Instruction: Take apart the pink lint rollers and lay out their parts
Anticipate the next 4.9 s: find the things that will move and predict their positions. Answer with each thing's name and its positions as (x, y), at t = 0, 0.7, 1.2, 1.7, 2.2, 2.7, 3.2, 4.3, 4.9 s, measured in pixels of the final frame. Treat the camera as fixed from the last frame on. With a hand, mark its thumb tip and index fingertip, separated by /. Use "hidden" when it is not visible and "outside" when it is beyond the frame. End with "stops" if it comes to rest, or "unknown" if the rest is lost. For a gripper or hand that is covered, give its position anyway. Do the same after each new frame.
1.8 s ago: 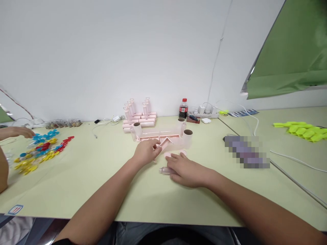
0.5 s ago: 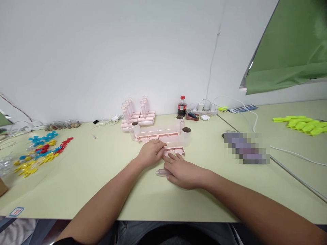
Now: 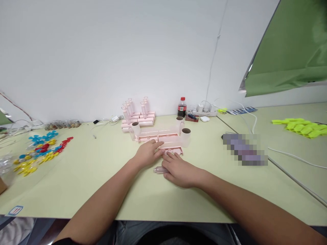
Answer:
clear pink roller handle: (161, 170) (163, 151) (153, 144) (153, 145) (156, 146) (156, 146) (156, 147) (181, 141) (186, 139)
pink handle cap with hanging loop: hidden hidden (175, 161) (188, 149) (192, 145) (195, 143) (194, 146) hidden (190, 150)
left hand: (220, 149)/(220, 143) (220, 146)/(216, 147) (203, 132)/(206, 140) (204, 133)/(204, 140) (209, 134)/(209, 143) (210, 135)/(210, 144) (210, 135)/(210, 143) (228, 154)/(226, 141) (225, 150)/(225, 152)
right hand: (223, 174)/(222, 170) (222, 159)/(225, 155) (227, 160)/(236, 162) (247, 151)/(246, 153) (244, 149)/(247, 145) (249, 145)/(253, 141) (255, 149)/(251, 146) (237, 142)/(239, 142) (244, 140)/(246, 143)

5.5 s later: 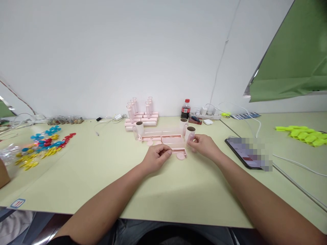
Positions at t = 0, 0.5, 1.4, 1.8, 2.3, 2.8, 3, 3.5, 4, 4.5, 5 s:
pink roller frame: hidden hidden hidden hidden hidden hidden (127, 122) (127, 122) (107, 111) (167, 134) (175, 138)
clear pink roller handle: hidden hidden hidden hidden hidden hidden hidden (127, 107) (102, 100) (152, 122) (197, 147)
clear roller cover: hidden hidden hidden hidden hidden hidden hidden (128, 125) (111, 115) (176, 143) (172, 142)
white adhesive roll: hidden hidden hidden hidden hidden hidden hidden hidden (110, 114) (174, 141) (173, 141)
left hand: (229, 151)/(229, 154) (228, 151)/(229, 154) (221, 157)/(222, 161) (221, 156)/(223, 160) (227, 155)/(224, 161) (216, 148)/(217, 148) (192, 119)/(192, 119) (190, 112)/(190, 109) (166, 97)/(168, 93) (205, 110)/(204, 104) (252, 151)/(265, 148)
right hand: (247, 143)/(248, 145) (247, 139)/(248, 140) (242, 165)/(248, 164) (240, 165)/(247, 165) (236, 167)/(236, 167) (235, 171)/(228, 163) (235, 171)/(228, 164) (234, 171)/(227, 161) (233, 170)/(228, 165) (240, 154)/(229, 136) unknown

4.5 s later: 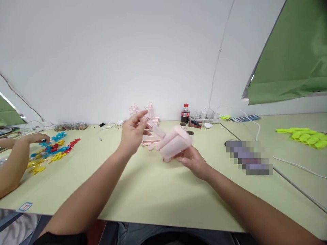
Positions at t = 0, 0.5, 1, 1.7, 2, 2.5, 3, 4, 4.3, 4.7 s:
pink roller frame: (169, 140) (176, 143) (182, 146) (188, 144) (187, 144) (186, 146) (185, 147) (174, 156) stops
clear pink roller handle: (155, 129) (197, 151) (204, 149) (214, 145) (211, 145) (210, 145) (208, 146) (188, 140) stops
clear roller cover: (177, 147) (174, 147) (171, 146) (153, 154) (153, 153) (153, 151) (154, 149) (153, 146) stops
white adhesive roll: (176, 146) (174, 146) (173, 146) (181, 144) (179, 145) (178, 147) (177, 148) (177, 163) (177, 164) (180, 165)
left hand: (204, 116)/(203, 110) (250, 154)/(262, 152) (225, 147)/(224, 135) (206, 155)/(210, 146) (208, 154)/(211, 145) (209, 152)/(212, 143) (210, 151)/(212, 143) (228, 164)/(220, 155) (230, 166)/(221, 157) (232, 166)/(224, 159)

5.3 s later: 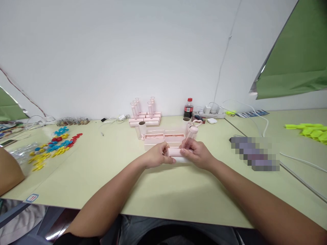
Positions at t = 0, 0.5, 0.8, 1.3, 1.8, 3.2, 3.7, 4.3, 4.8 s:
pink roller frame: (176, 152) (175, 152) (182, 141) (183, 140) (181, 140) (178, 143) (180, 141) (180, 172) (170, 181)
clear pink roller handle: (190, 137) (190, 137) (206, 131) (210, 132) (204, 130) (198, 132) (204, 131) (193, 145) (179, 159)
white adhesive roll: (180, 159) (180, 160) (182, 158) (187, 163) (187, 166) (186, 164) (186, 165) (159, 148) (154, 150)
round pink end cap: hidden hidden (170, 154) (172, 160) (174, 164) (156, 158) (150, 162) stops
round pink end cap: hidden hidden (194, 162) hidden hidden hidden hidden (170, 155) (164, 157)
left hand: (232, 162)/(225, 154) (232, 162)/(228, 153) (233, 160)/(230, 154) (234, 171)/(236, 159) (230, 169)/(235, 161) (210, 163)/(209, 162) (238, 167)/(228, 168) (209, 135)/(206, 139) (207, 135)/(205, 140)
right hand: (238, 149)/(240, 150) (237, 150)/(240, 150) (248, 139)/(249, 141) (251, 138)/(251, 140) (248, 137)/(249, 139) (243, 141)/(245, 143) (247, 139)/(247, 141) (243, 157)/(239, 157) (232, 170)/(223, 161)

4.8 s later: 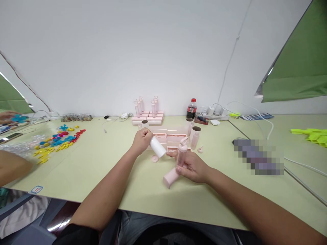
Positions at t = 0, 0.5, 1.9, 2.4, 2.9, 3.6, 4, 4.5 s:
pink roller frame: (172, 177) (171, 177) (175, 187) (167, 171) (182, 152) (181, 159) (183, 160) (176, 158)
clear pink roller handle: (181, 156) (178, 158) (168, 163) (178, 151) (195, 138) (194, 150) (195, 148) (193, 151)
white adhesive roll: (157, 146) (157, 147) (139, 140) stops
round pink end cap: (166, 154) hidden (160, 161) stops
left hand: (209, 134)/(207, 138) (210, 135)/(207, 139) (194, 129)/(191, 133) (201, 132)/(197, 135) (233, 152)/(234, 149) (240, 159)/(238, 157) (241, 160)/(243, 159) (236, 158)/(238, 155)
right hand: (234, 169)/(225, 160) (232, 171)/(224, 162) (228, 174)/(233, 176) (231, 163)/(230, 163) (247, 143)/(238, 148) (248, 144)/(240, 152) (250, 145)/(239, 150) (250, 144)/(239, 149)

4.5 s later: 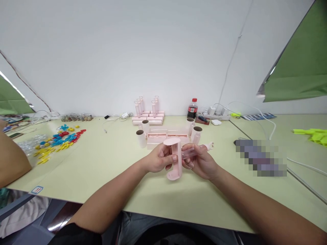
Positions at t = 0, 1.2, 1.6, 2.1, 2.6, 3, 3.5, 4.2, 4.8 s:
pink roller frame: (177, 159) (174, 146) (154, 145) (158, 155) (160, 155) (160, 156) (160, 153) (154, 152) (154, 152)
clear pink roller handle: (193, 152) (198, 144) (170, 192) (147, 189) (147, 188) (148, 186) (148, 180) (147, 174) (180, 146)
left hand: (237, 158)/(239, 155) (232, 149)/(231, 146) (209, 147)/(206, 150) (211, 148)/(212, 149) (211, 151)/(213, 151) (210, 153)/(213, 153) (213, 150)/(217, 146) (210, 134)/(213, 134) (224, 141)/(228, 147)
right hand: (251, 145)/(240, 150) (256, 137)/(246, 140) (221, 196)/(214, 184) (206, 188)/(202, 166) (206, 187)/(202, 168) (206, 187)/(200, 173) (205, 180)/(202, 169) (203, 175)/(202, 163) (234, 138)/(231, 146)

